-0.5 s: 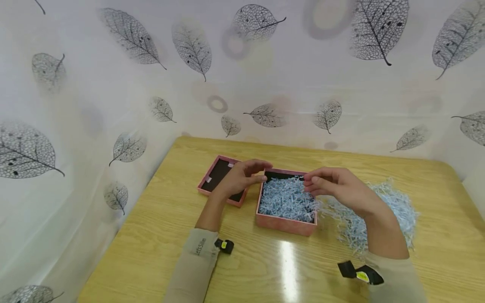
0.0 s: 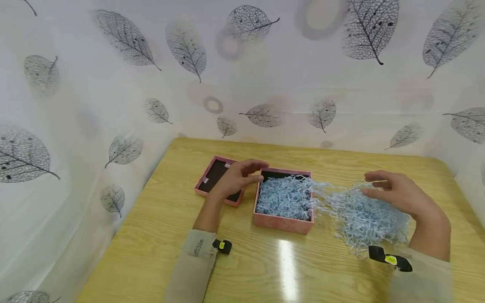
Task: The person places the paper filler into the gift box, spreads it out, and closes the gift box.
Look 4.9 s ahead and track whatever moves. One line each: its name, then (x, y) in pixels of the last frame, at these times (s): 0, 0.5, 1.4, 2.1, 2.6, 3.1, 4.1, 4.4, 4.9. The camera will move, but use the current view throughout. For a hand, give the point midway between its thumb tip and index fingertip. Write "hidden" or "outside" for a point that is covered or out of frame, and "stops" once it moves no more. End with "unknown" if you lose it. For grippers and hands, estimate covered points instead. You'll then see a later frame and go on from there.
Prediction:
light blue shredded paper filler: (337, 208) (335, 202) (329, 188) (309, 201) (305, 206) (308, 198) (308, 203) stops

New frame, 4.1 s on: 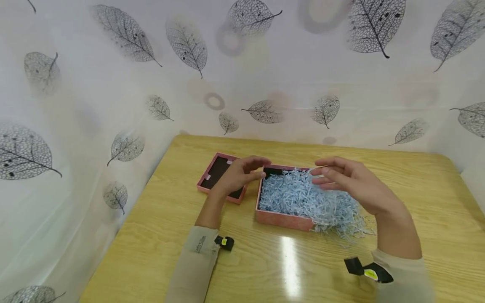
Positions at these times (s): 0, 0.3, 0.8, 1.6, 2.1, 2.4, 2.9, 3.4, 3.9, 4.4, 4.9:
light blue shredded paper filler: (311, 199) (311, 199) (312, 200) (292, 194) (294, 198) (301, 194) (295, 200) (304, 197) (303, 197) (296, 193) (291, 197)
right hand: (320, 168) (348, 175) (329, 196) (289, 180) (285, 179) (271, 185) (282, 174) (327, 169) (318, 190) (307, 174) (297, 182)

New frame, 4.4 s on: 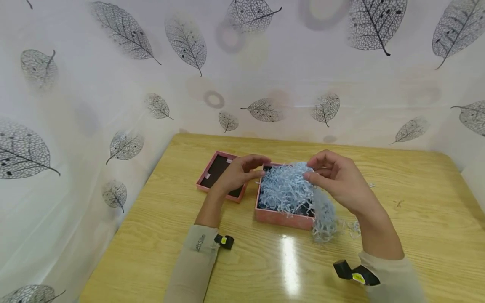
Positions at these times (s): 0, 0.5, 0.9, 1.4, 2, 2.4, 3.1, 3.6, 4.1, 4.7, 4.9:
light blue shredded paper filler: (296, 192) (291, 195) (294, 196) (295, 196) (297, 193) (286, 193) (286, 193) (282, 188) (281, 192) (283, 185) (285, 183)
right hand: (307, 172) (297, 181) (327, 198) (329, 211) (330, 178) (295, 181) (308, 178) (271, 193) (285, 181) (278, 199) (267, 200)

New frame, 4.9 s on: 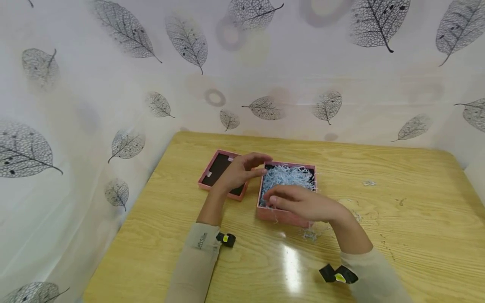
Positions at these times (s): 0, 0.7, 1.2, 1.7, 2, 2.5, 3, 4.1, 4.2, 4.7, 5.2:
light blue shredded paper filler: (287, 181) (284, 185) (289, 181) (284, 184) (286, 190) stops
right hand: (269, 198) (277, 184) (269, 185) (276, 181) (296, 161) (274, 173) (315, 159) (303, 167) (302, 168) (301, 173) (307, 183)

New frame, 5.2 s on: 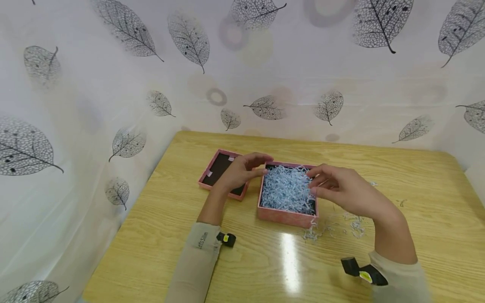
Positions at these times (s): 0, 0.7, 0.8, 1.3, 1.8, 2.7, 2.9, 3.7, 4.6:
light blue shredded paper filler: (288, 189) (284, 188) (283, 189) (287, 189) (287, 189) (287, 189) (284, 190) (285, 190) (306, 178)
right hand: (308, 184) (282, 191) (288, 193) (314, 214) (313, 202) (297, 169) (284, 177) (282, 174) (307, 161)

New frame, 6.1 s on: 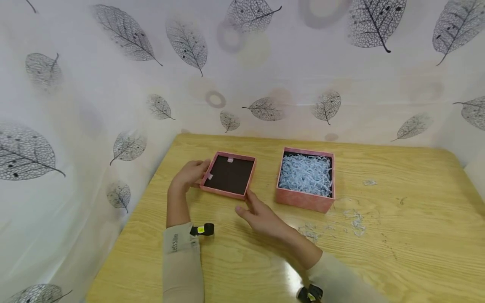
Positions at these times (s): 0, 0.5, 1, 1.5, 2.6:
pink gift box lid with bow: (229, 175) (232, 167) (277, 143) (311, 160) hidden
left hand: (209, 163) (213, 158) (249, 140) (280, 156) unknown
right hand: (242, 196) (250, 188) (306, 153) (341, 145) unknown

